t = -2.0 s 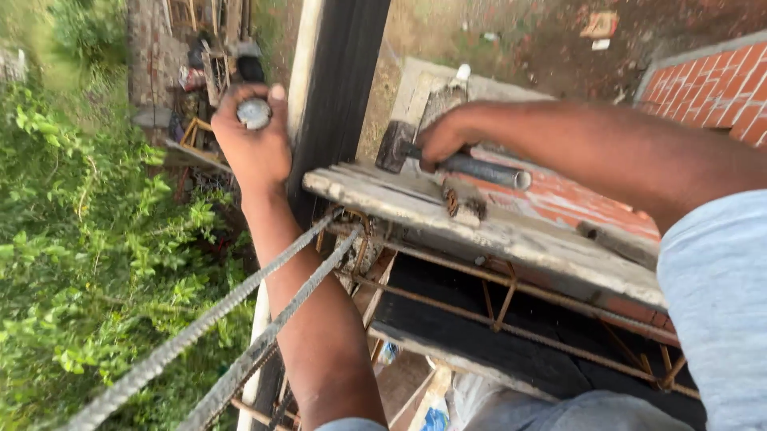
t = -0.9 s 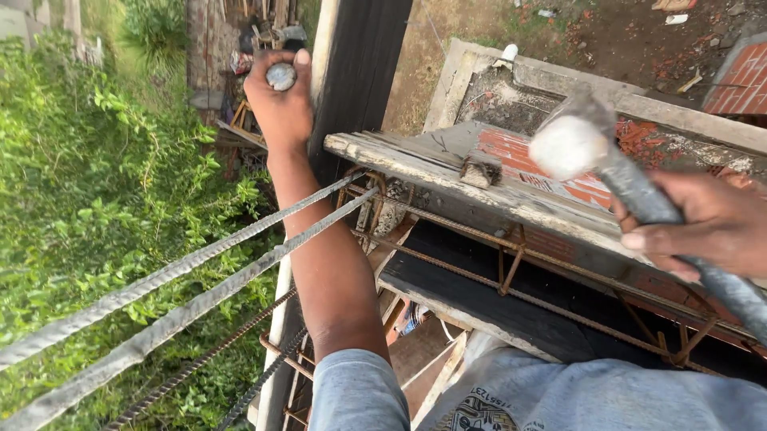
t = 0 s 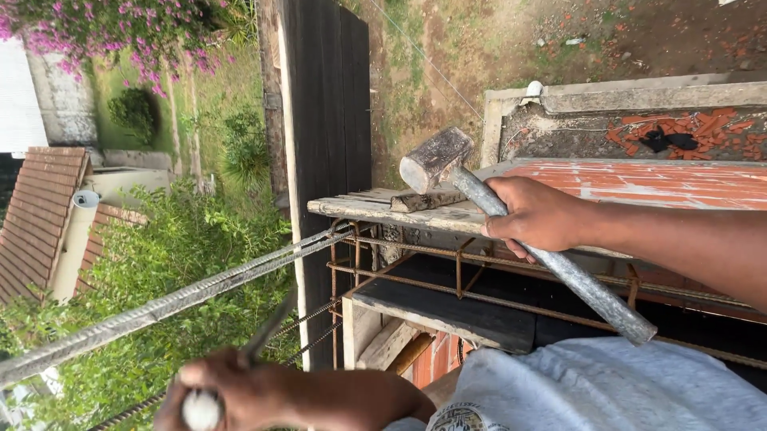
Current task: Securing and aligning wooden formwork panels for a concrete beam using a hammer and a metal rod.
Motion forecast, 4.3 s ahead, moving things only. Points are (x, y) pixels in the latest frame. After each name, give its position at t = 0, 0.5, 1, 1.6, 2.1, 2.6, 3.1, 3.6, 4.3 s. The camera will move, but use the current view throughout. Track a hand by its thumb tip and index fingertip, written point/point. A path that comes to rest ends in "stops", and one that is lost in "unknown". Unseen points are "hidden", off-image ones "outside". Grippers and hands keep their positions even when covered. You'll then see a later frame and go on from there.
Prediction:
small sledgehammer with metal pipe handle: (503, 215) (547, 165) (537, 208) (525, 196) (529, 174) (608, 99) (591, 76) (609, 109) (681, 43)
long steel chisel rod: (243, 357) (339, 115) (417, 134) (422, 136) (427, 135) (441, 139) (448, 149) (452, 147) (445, 143)
left hand: (188, 357)/(192, 357) (327, 64)/(326, 77) (436, 83)/(430, 87) (464, 98)/(442, 110) (457, 108)/(446, 120) (473, 120)/(457, 127) (470, 135)/(461, 142) (473, 143)/(466, 147) (467, 138)/(461, 141)
right hand: (487, 230)/(486, 218) (522, 157)/(516, 157) (511, 204)/(521, 195) (501, 193)/(511, 184) (505, 185)/(514, 179) (574, 100)/(583, 97) (552, 94)/(559, 88) (639, 107)/(641, 99) (595, 78)/(606, 66)

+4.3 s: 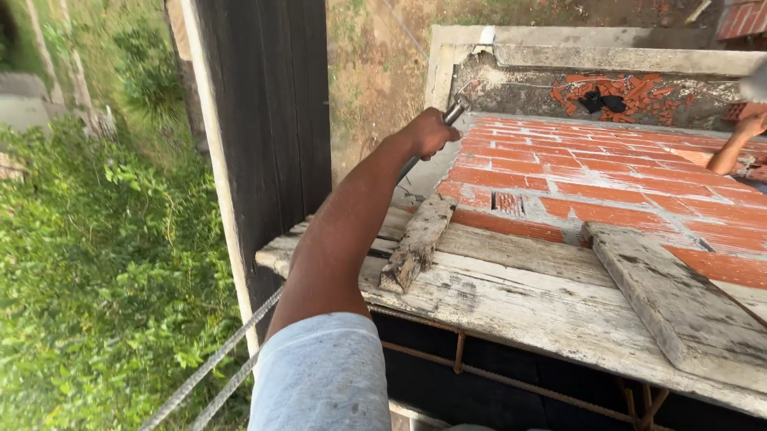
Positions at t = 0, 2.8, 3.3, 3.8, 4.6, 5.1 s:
small sledgehammer with metal pipe handle: (757, 84) (534, 209) (561, 241) (523, 250) (521, 160) (418, 129)
long steel chisel rod: (429, 139) (435, 34) (353, 157) outside (350, 390) (347, 359)
left hand: (455, 135)/(448, 137) (474, 15)/(469, 26) unknown
right hand: (640, 106)/(649, 87) (507, 218)/(477, 166) (535, 250)/(524, 234) (505, 258)/(483, 237) (501, 175)/(493, 119) (401, 144)/(402, 141)

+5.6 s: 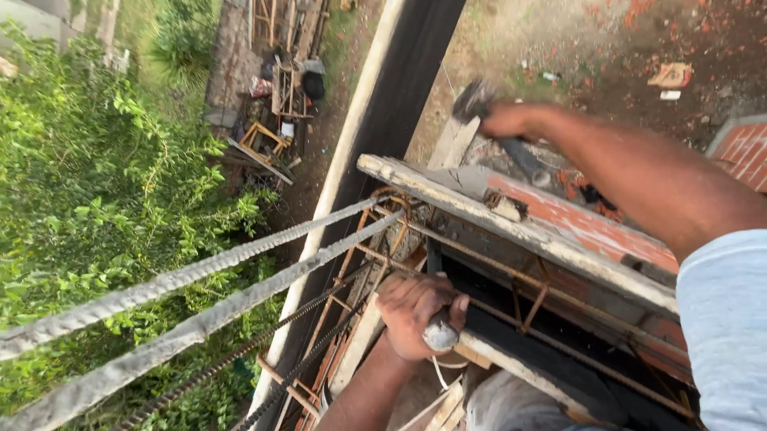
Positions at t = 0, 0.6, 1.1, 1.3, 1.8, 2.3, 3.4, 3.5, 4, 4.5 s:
small sledgehammer with metal pipe handle: (501, 129) (497, 172) (485, 170) (494, 154) (480, 163) (488, 171) (696, 296) (693, 299) (712, 270) (677, 338)
long steel chisel rod: (437, 302) (439, 307) (442, 297) (442, 298) (442, 296) (438, 300) (448, 350) (435, 332) (411, 258) (417, 252)
left hand: (466, 296)/(454, 302) (470, 297)/(452, 309) (467, 287)/(452, 297) (468, 292)/(453, 301) (468, 291)/(452, 301) (465, 293)/(449, 306) (489, 338)/(476, 337) (475, 324)/(474, 309) (435, 270)/(440, 258) (416, 258)/(435, 248)
right hand: (484, 133)/(485, 127) (484, 187)/(471, 180) (474, 182)/(458, 170) (479, 166)/(454, 148) (468, 175)/(452, 152) (477, 181)/(459, 168) (682, 294)/(677, 201) (675, 297)/(665, 209) (688, 277)/(676, 194) (669, 379)/(647, 284)

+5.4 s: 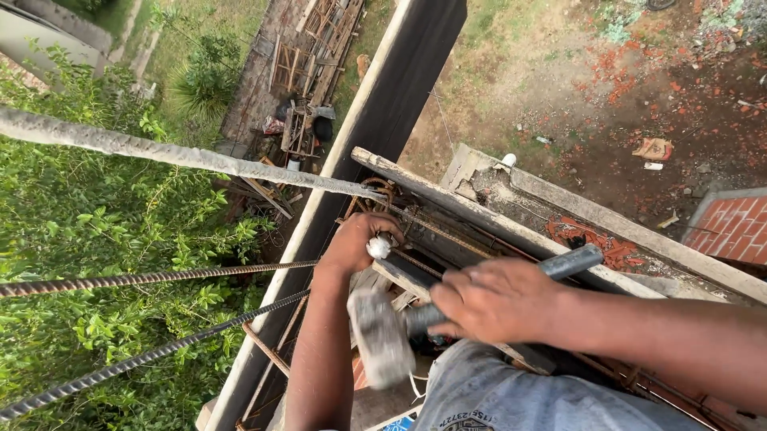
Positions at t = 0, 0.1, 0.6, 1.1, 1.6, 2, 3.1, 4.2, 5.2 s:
small sledgehammer with metal pipe handle: (453, 309) (456, 277) (415, 343) (459, 263) (451, 320) (435, 322) (448, 257) (532, 233) (527, 241)
long steel chisel rod: (380, 244) (383, 237) (385, 244) (387, 229) (385, 247) (384, 240) (388, 228) (379, 235) (379, 234)
left hand: (396, 243)/(404, 244) (394, 244)/(404, 245) (377, 245)/(405, 242) (399, 237)/(406, 241) (379, 247)/(404, 241) (376, 243)/(403, 235) (395, 237)/(405, 233) (383, 236)/(401, 231) (374, 238)/(398, 229)
right hand: (438, 330)/(433, 290) (423, 294)/(438, 268) (405, 377)/(424, 318) (431, 280)/(456, 254) (420, 337)/(443, 300) (414, 349)/(439, 308) (441, 269)/(454, 245) (517, 236)/(542, 251) (513, 238)/(521, 245)

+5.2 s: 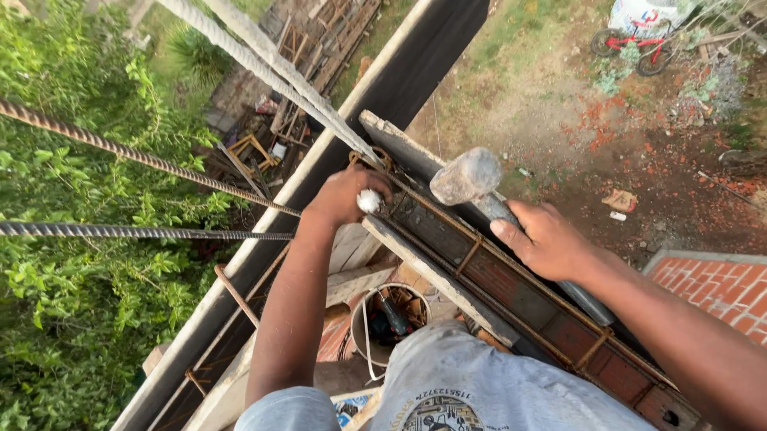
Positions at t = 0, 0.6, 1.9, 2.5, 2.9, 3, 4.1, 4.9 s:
small sledgehammer with metal pipe handle: (509, 225) (483, 271) (440, 238) (447, 231) (487, 218) (501, 224) (523, 215) (523, 209)
long steel chisel rod: (370, 200) (378, 199) (381, 207) (384, 212) (385, 217) (385, 217) (274, 317) (420, 196)
left hand: (364, 206)/(388, 201) (379, 203)/(402, 200) (373, 193)/(388, 198) (371, 197)/(371, 198) (379, 192)/(380, 195) (381, 186)/(385, 189) (162, 342)/(107, 386) (439, 206)/(437, 188)
right hand: (498, 219)/(503, 230) (476, 294)/(500, 278) (430, 251)/(445, 226) (436, 237)/(456, 227) (480, 206)/(485, 231) (493, 215)/(489, 243) (501, 209)/(511, 213) (502, 213)/(502, 211)

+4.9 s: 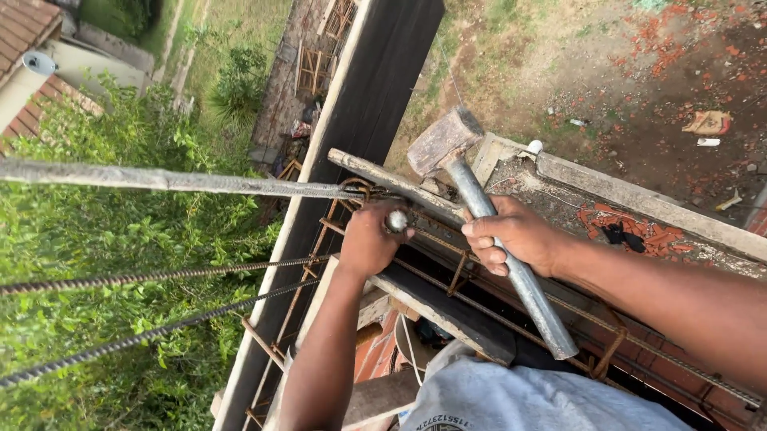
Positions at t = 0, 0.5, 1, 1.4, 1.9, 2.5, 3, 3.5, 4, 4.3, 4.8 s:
small sledgehammer with metal pipe handle: (487, 218) (483, 217) (504, 176) (485, 198) (491, 201) (488, 206) (485, 189) (487, 186) (493, 185) (495, 188) (498, 181)
long steel chisel rod: (394, 220) (395, 211) (391, 217) (400, 214) (364, 207) (370, 211) (381, 197) (389, 187) (371, 168) (369, 176) (385, 164)
left hand: (413, 227)/(407, 209) (416, 219)/(389, 208) (415, 219)/(393, 210) (421, 219)/(404, 212) (377, 208)/(357, 203) (382, 210)/(367, 207) (394, 207)/(380, 204) (392, 200)/(381, 196) (381, 183)/(364, 171) (391, 185)/(377, 174) (406, 169)/(384, 151)
right hand: (465, 228)/(467, 224) (459, 229)/(464, 224) (480, 196)/(481, 188) (478, 217)/(472, 211) (481, 219)/(477, 214) (477, 220)/(476, 213) (479, 216)/(478, 210) (476, 208)/(475, 204) (481, 207)/(483, 199) (480, 205)/(484, 199) (484, 200)/(489, 193)

